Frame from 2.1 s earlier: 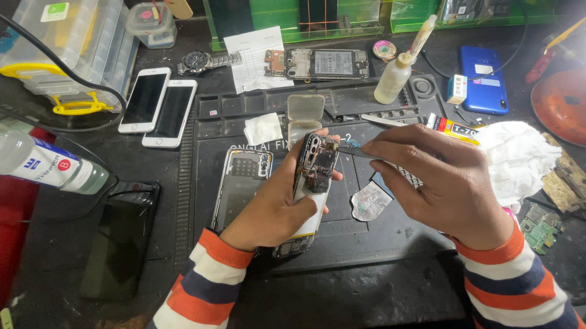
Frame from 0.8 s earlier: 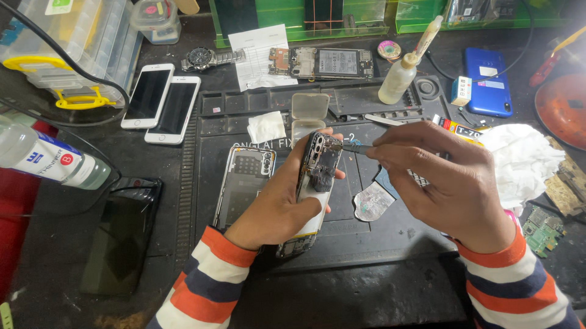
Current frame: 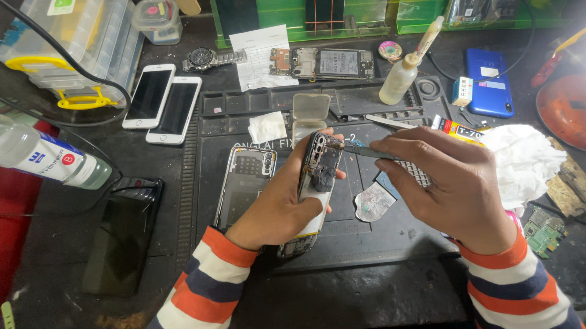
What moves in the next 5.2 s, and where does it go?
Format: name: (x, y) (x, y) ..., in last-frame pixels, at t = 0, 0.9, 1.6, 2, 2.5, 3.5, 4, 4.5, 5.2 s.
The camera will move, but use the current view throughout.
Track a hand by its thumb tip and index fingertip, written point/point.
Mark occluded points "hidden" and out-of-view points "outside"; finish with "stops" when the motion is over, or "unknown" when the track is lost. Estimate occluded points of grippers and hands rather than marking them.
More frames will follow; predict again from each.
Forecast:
grey precision screwdriver: (375, 154) (375, 153) (368, 159) (368, 159) (377, 161) (378, 158) (372, 160) (364, 156) (360, 155)
right hand: (378, 159)/(377, 147) (382, 155)/(381, 149) (376, 160)/(377, 154) (375, 160)/(375, 153) (384, 163)/(387, 157) (380, 162)/(384, 147) (374, 166)/(374, 153) (381, 156)/(371, 154) (378, 157)/(369, 158)

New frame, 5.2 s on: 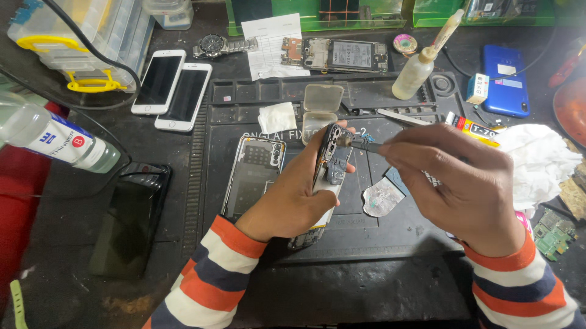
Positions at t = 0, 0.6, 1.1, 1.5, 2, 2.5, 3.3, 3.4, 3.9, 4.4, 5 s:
grey precision screwdriver: (375, 148) (379, 150) (393, 149) (396, 156) (393, 159) (387, 158) (381, 158) (395, 161) (386, 156) (382, 156) (391, 148)
left hand: (332, 197)/(350, 128) (335, 195)/(353, 128) (330, 187)/(348, 125) (334, 154)/(353, 128) (340, 158)/(362, 132) (336, 156)/(354, 125) (338, 156)/(350, 121) (338, 156)/(348, 120) (336, 154)/(345, 118) (336, 154)/(349, 121) (337, 154)/(352, 124)
right hand: (394, 151)/(386, 151) (397, 149)/(389, 150) (398, 149)/(398, 143) (399, 151)/(401, 146) (394, 157)/(397, 149) (401, 155)/(400, 154) (407, 153)/(387, 162) (395, 171)/(400, 143) (407, 158)/(386, 163) (391, 159)/(392, 153) (403, 148)/(404, 146)

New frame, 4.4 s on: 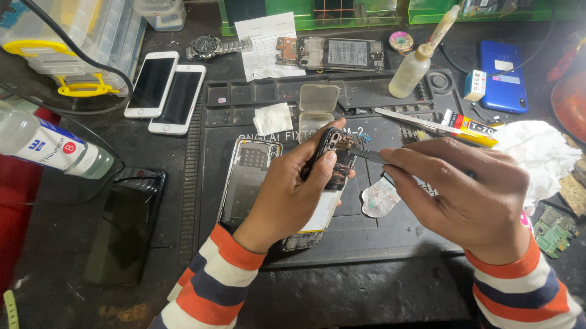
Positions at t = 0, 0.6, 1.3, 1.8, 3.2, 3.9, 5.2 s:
grey precision screwdriver: (378, 157) (387, 148) (386, 147) (402, 149) (393, 148) stops
right hand: (388, 160)/(388, 153) (399, 148)/(401, 146) (401, 148)/(400, 146) (416, 151)/(416, 129) (404, 145)/(413, 151) (400, 149)/(404, 143) (404, 144)/(401, 145)

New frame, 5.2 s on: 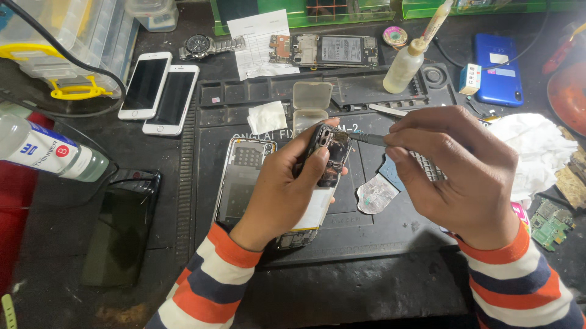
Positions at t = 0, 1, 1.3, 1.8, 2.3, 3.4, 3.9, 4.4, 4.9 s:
opened smartphone with exposed white battery: (322, 185) (327, 189) (327, 189) (327, 190) (327, 189) (324, 187) (321, 180) (336, 193) (338, 193)
grey precision screwdriver: (383, 141) (408, 154) (400, 160) (403, 161) (397, 165) (447, 151) (457, 169) (404, 126) (399, 126)
left hand: (324, 150)/(337, 121) (337, 171)/(333, 120) (335, 171)/(333, 123) (336, 172)/(335, 126) (336, 172)/(336, 128) (334, 163)/(336, 127) (343, 174)/(330, 121) (359, 194)/(356, 135) (362, 192)/(360, 127)
right hand: (395, 139)/(392, 140) (407, 141)/(416, 149) (394, 163)/(426, 144) (398, 158)/(429, 147) (402, 167)/(419, 153) (479, 148)/(487, 205) (483, 151)/(517, 117) (378, 151)/(371, 155) (369, 153)/(362, 153)

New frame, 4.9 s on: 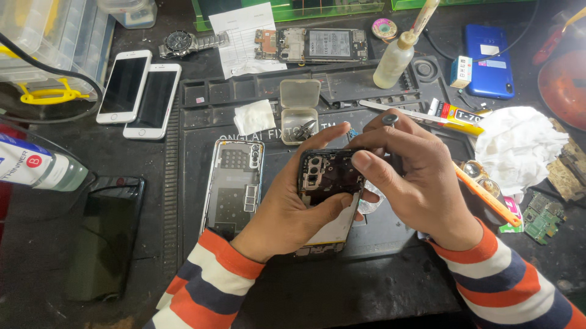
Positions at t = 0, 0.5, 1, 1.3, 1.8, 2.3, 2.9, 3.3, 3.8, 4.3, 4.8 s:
opened smartphone with exposed white battery: (328, 196) (335, 201) (333, 196) (324, 197) (236, 151) (238, 151) (205, 144) (209, 144) (317, 191) stops
grey precision screwdriver: (389, 124) (385, 124) (375, 121) (394, 135) (441, 92) (375, 136) (327, 146) (330, 142) (391, 102) (396, 111) (395, 114)
left hand: (352, 194)/(348, 126) (359, 200)/(355, 130) (354, 192)/(349, 123) (346, 181)/(335, 115) (245, 125)/(198, 68) (249, 128)/(209, 68) (212, 116)/(162, 61) (218, 118)/(170, 63) (332, 198)/(309, 96) (328, 193)/(308, 100) (326, 192)/(311, 104)
right hand: (358, 154)/(351, 153) (348, 154)/(356, 167) (346, 147)/(345, 159) (384, 120)/(382, 84) (470, 60)/(490, 69) (388, 118)/(399, 114) (344, 137)/(358, 138) (346, 129)/(364, 136) (435, 88)/(440, 92) (441, 97)/(458, 109) (444, 104)/(462, 110)

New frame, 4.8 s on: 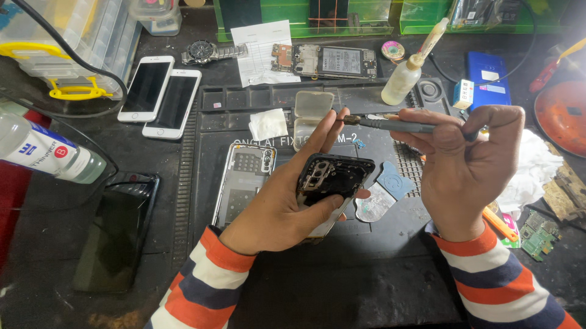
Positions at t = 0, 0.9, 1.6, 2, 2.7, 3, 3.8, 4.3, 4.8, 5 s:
opened smartphone with exposed white battery: (330, 192) (328, 192) (310, 184) stops
grey precision screwdriver: (407, 127) (408, 138) (372, 183) (369, 183) (362, 176) (372, 179) (352, 176) (365, 176) stops
left hand: (340, 196)/(331, 113) (345, 199)/(334, 110) (317, 171)/(287, 95) (315, 173)/(288, 96) (325, 181)/(296, 98) (329, 186)/(300, 98) (324, 187)/(305, 102) (324, 185)/(320, 105) (322, 187)/(322, 108) (327, 188)/(321, 107)
right hand: (451, 120)/(467, 127) (443, 138)/(464, 167) (399, 187)/(431, 206) (390, 183)/(425, 212) (381, 182)/(397, 177) (368, 194)/(388, 169) (379, 182)/(361, 181) (367, 180)/(376, 165) (369, 180)/(369, 166) (368, 179)/(367, 165)

